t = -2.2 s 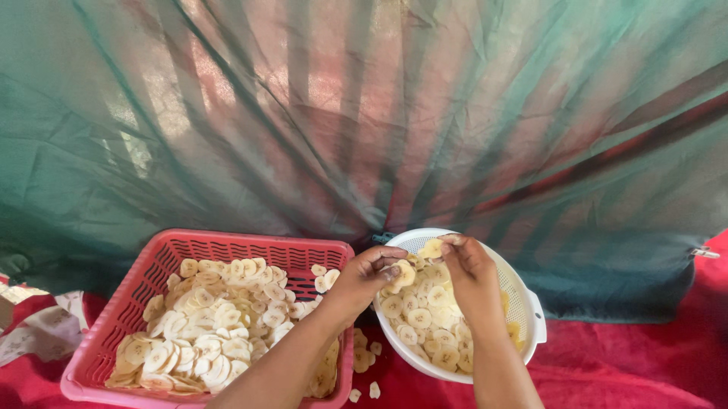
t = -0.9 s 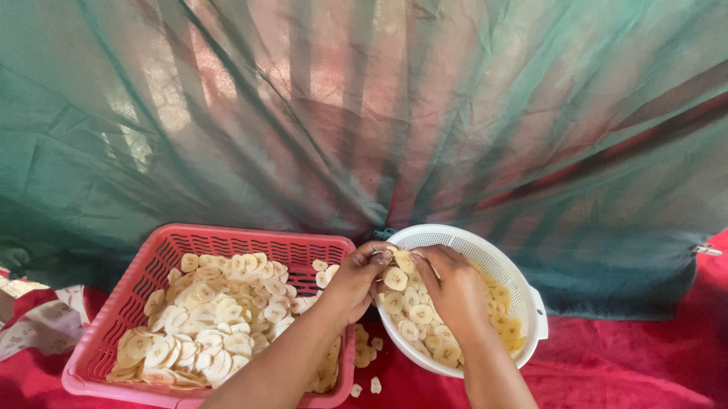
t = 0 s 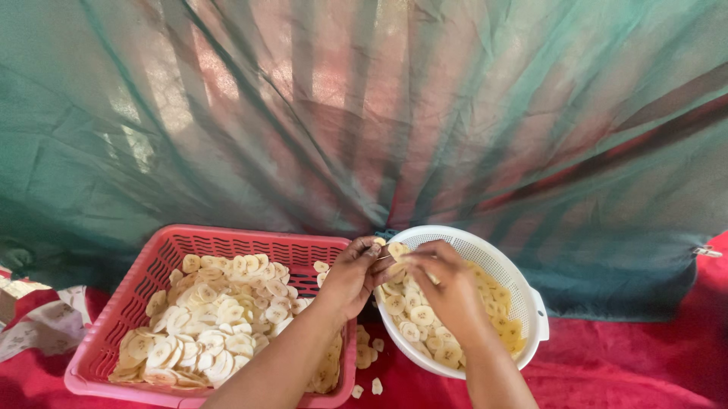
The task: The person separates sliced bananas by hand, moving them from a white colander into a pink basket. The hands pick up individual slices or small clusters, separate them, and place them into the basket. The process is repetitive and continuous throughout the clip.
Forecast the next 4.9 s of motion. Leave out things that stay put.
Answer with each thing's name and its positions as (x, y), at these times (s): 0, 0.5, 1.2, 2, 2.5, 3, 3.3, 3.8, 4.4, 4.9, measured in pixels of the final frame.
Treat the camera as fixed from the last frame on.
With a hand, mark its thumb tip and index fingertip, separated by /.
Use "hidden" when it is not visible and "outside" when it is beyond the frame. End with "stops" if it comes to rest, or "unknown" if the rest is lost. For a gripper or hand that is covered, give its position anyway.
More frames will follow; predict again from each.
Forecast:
small stack of banana slices: hidden hidden hidden hidden hidden hidden hidden hidden (333, 285) (384, 252)
left hand: (375, 246)/(381, 243) (397, 269)/(397, 255) (391, 263)/(388, 250) (397, 264)/(391, 242) (396, 270)/(396, 242) (399, 265)/(389, 243) (403, 268)/(390, 246) (329, 285)/(326, 268) (336, 279)/(334, 279) (372, 253)/(391, 238)
right hand: (408, 270)/(403, 258) (410, 263)/(421, 250) (416, 261)/(417, 255) (419, 258)/(417, 245) (408, 270)/(411, 257) (447, 244)/(454, 240) (412, 265)/(409, 250) (454, 241)/(454, 232) (443, 246)/(442, 239) (402, 276)/(396, 258)

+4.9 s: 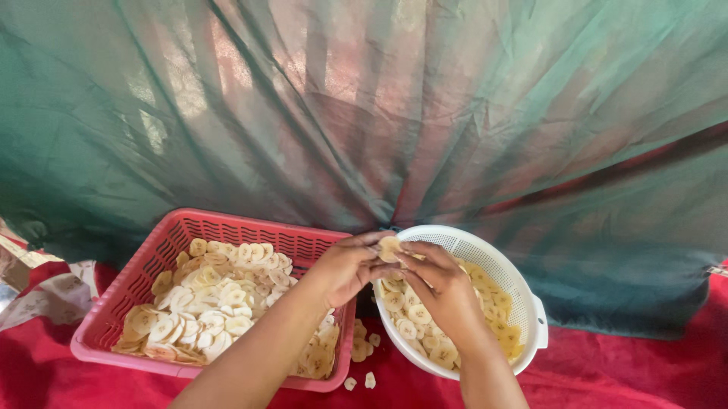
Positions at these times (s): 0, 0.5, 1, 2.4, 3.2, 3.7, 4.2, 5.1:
small stack of banana slices: (388, 249) (400, 262) (399, 256) (406, 263) hidden hidden hidden hidden
large clump of banana slices: hidden hidden hidden hidden hidden hidden (296, 319) (293, 249)
left hand: (377, 249)/(397, 235) (391, 256)/(409, 247) (392, 255)/(402, 248) (390, 264)/(405, 250) (329, 269)/(332, 268) (289, 330)/(299, 302) (284, 338)/(302, 320) (284, 238)/(296, 236)
right hand: (404, 275)/(400, 257) (414, 267)/(412, 257) (408, 271)/(408, 249) (431, 255)/(432, 245) (448, 246)/(455, 236) (448, 246)/(451, 239) (450, 247)/(452, 239) (440, 254)/(441, 243)

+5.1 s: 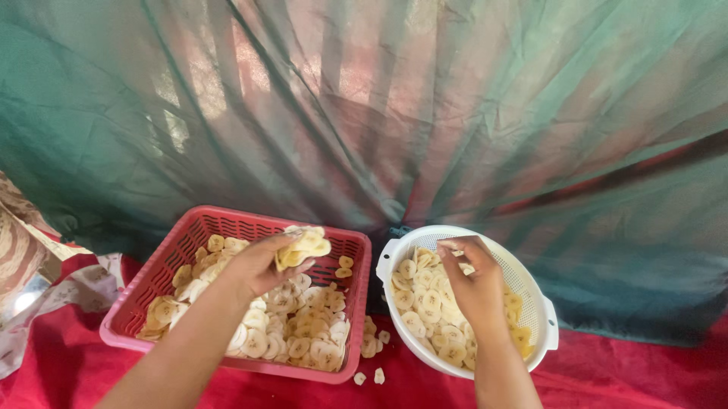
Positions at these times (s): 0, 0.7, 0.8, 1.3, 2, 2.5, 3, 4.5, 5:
large clump of banana slices: (303, 247) (394, 246) (394, 247) (391, 254) (394, 251) (391, 250) (392, 254) (396, 268) (402, 265)
left hand: (294, 235)/(307, 234) (388, 236)/(399, 237) (384, 234)/(398, 233) (390, 242)/(400, 240) (386, 240)/(398, 236) (379, 234)/(397, 235) (381, 242)/(400, 242) (393, 250)/(410, 255) (389, 252)/(413, 249)
right hand: (440, 252)/(441, 241) (395, 267)/(396, 257) (409, 260)/(409, 256) (412, 271)/(407, 250) (411, 263)/(421, 243) (448, 245)/(448, 243) (386, 287)/(380, 275) (411, 268)/(406, 251) (442, 247)/(450, 240)

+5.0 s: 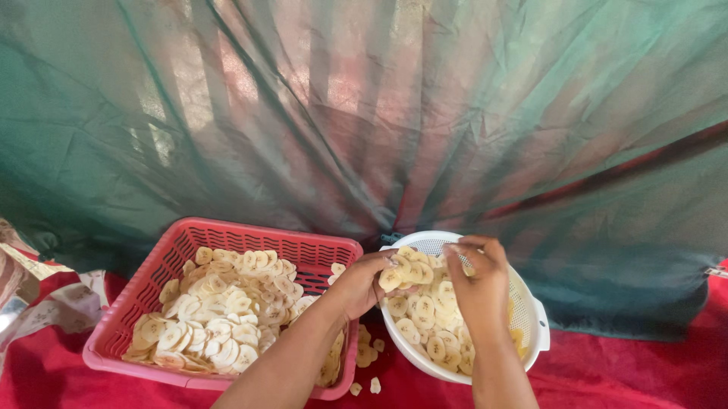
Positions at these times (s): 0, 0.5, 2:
right hand: (447, 252)/(453, 245) (410, 281)/(410, 264) (423, 272)/(417, 259)

